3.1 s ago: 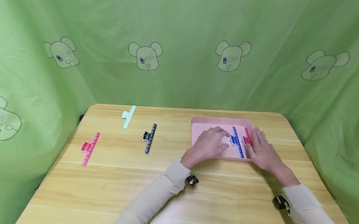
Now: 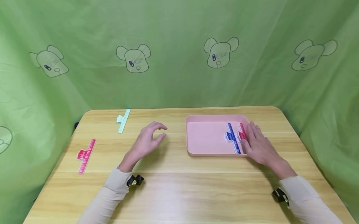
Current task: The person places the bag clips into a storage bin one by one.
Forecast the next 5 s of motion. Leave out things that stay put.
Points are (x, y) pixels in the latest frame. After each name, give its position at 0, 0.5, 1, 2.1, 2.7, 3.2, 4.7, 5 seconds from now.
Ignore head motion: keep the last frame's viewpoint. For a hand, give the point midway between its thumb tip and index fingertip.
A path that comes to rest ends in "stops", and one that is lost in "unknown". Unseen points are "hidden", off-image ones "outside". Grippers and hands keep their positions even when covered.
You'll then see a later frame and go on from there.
left hand: (175, 132) (168, 130) (163, 129) (154, 136) (154, 138) (154, 139) (157, 137) (158, 136)

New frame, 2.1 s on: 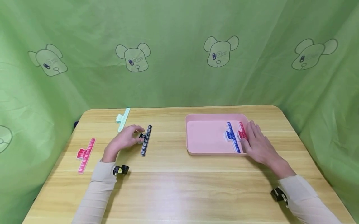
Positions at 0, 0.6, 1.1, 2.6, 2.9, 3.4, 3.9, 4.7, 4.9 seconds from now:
black bag clip: (145, 139) (145, 139) (145, 139) (149, 137) (149, 136) (155, 132) (160, 130) (170, 131) (173, 130)
left hand: (153, 135) (153, 138) (154, 138) (157, 136) (157, 135) (163, 132) (168, 130) (177, 130) (180, 130)

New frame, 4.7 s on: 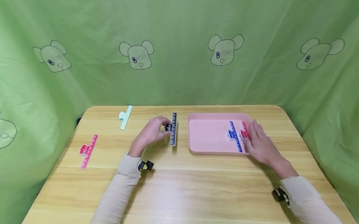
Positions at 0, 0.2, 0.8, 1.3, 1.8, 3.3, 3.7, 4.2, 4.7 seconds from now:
black bag clip: (173, 129) (175, 128) (184, 129) (191, 130) (196, 129) (213, 126) (218, 127) (219, 128) (220, 132)
left hand: (180, 128) (182, 128) (192, 129) (198, 130) (203, 129) (218, 126) (223, 126) (224, 129) (225, 132)

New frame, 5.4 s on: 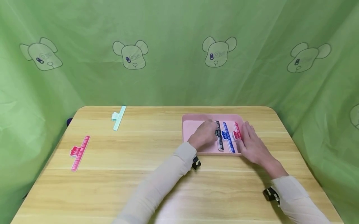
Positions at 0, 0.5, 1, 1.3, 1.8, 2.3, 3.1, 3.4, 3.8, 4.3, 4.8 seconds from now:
left hand: (223, 135) (221, 133) (220, 134) (220, 134) (221, 137) (220, 131) (216, 129) (212, 127) (204, 129) (199, 130) (188, 131)

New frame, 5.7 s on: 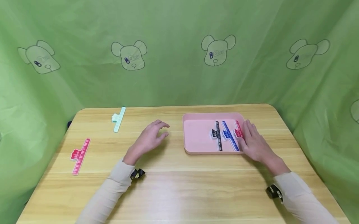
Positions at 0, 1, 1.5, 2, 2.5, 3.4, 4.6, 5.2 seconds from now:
left hand: (177, 130) (160, 133) (150, 135) (143, 136) (139, 138) (124, 141) (105, 144) (97, 150)

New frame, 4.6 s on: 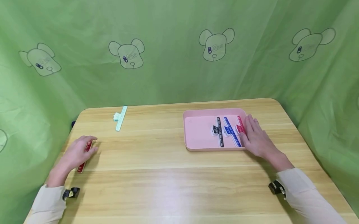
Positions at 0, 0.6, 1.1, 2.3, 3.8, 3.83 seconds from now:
pink bag clip: (85, 154) (85, 154) (85, 154) (85, 154) (102, 148) (102, 148)
left hand: (107, 143) (100, 149) (94, 151) (94, 152) (110, 147) (111, 146)

